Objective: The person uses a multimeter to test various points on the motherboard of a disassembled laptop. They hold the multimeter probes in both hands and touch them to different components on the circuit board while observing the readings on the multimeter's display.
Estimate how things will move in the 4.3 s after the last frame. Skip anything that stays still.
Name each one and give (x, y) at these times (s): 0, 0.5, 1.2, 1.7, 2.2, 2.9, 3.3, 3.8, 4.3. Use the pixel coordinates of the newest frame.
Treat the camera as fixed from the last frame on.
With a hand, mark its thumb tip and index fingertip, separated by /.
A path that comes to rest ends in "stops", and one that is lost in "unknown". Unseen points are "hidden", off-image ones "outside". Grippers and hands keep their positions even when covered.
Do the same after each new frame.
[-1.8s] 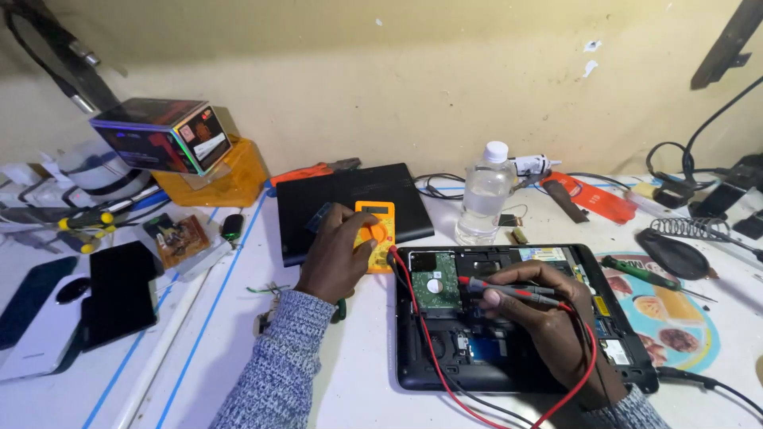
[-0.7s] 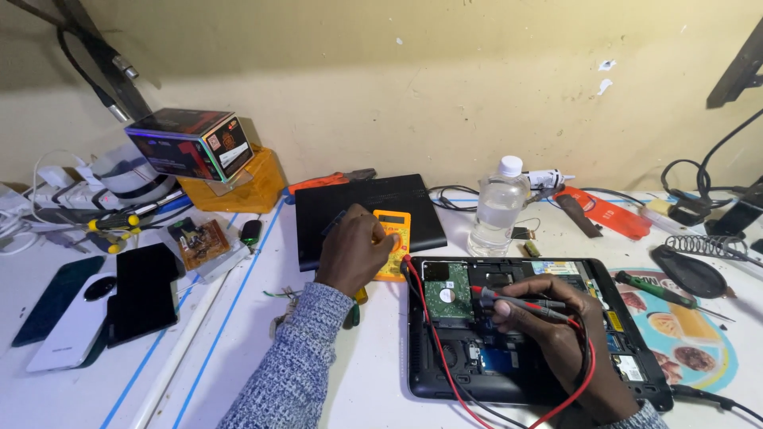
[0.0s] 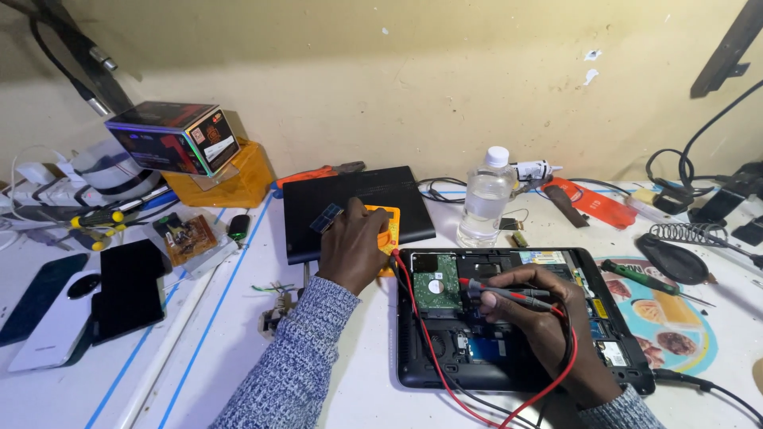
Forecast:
red-lead multimeter probe: (508, 296) (509, 295) (507, 296) (507, 295) (507, 296) (527, 282) (531, 301) (445, 267) (400, 250)
black-lead multimeter probe: (525, 292) (524, 292) (522, 292) (522, 292) (522, 292) (542, 281) (542, 296) (564, 261) (690, 257)
left hand: (378, 252)/(381, 232) (369, 240)/(370, 218) (386, 241)/(369, 249) (386, 242)/(372, 234) (378, 247)/(376, 239) (379, 246)/(370, 225) (484, 302)/(520, 268) (469, 270)/(476, 251) (421, 257)/(431, 261)
right hand: (482, 299)/(490, 287) (482, 299)/(491, 287) (483, 299)/(491, 287) (483, 299)/(491, 286) (481, 300)/(489, 288) (500, 284)/(512, 264) (495, 298)/(503, 281) (552, 258)/(554, 252) (716, 240)/(652, 245)

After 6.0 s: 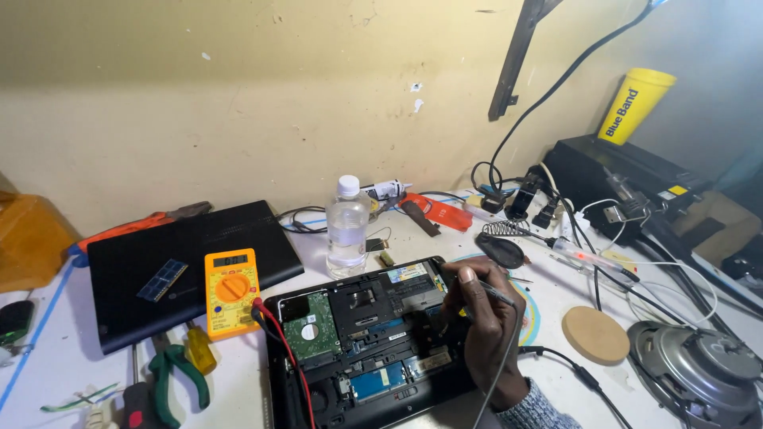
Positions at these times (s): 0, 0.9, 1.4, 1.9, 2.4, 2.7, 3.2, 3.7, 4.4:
red-lead multimeter probe: hidden (192, 376) (202, 382) (204, 378) (204, 380) (204, 380) (206, 381) (206, 386) (242, 375)
black-lead multimeter probe: (489, 290) (454, 296) (436, 303) (404, 298) (394, 296) (390, 295) (393, 297) (392, 297) (420, 284)
opened black laptop with exposed motherboard: (370, 348) (370, 348) (370, 348) (370, 348) (370, 348) (370, 348) (370, 348) (370, 348) (405, 341)
left hand: (132, 305)/(145, 317) (231, 368)/(239, 360) (240, 373)/(247, 370) (242, 371)/(245, 368) (240, 370)/(245, 367) (241, 370)/(245, 367) (244, 372)/(247, 370) (244, 374)/(247, 371) (276, 364)/(280, 359)
right hand: (465, 270)/(444, 272) (433, 288)/(426, 284) (411, 302)/(406, 310) (378, 310)/(384, 317) (372, 310)/(381, 326) (369, 311)/(378, 325) (370, 314)/(376, 324) (371, 313)/(378, 328) (395, 293)/(400, 303)

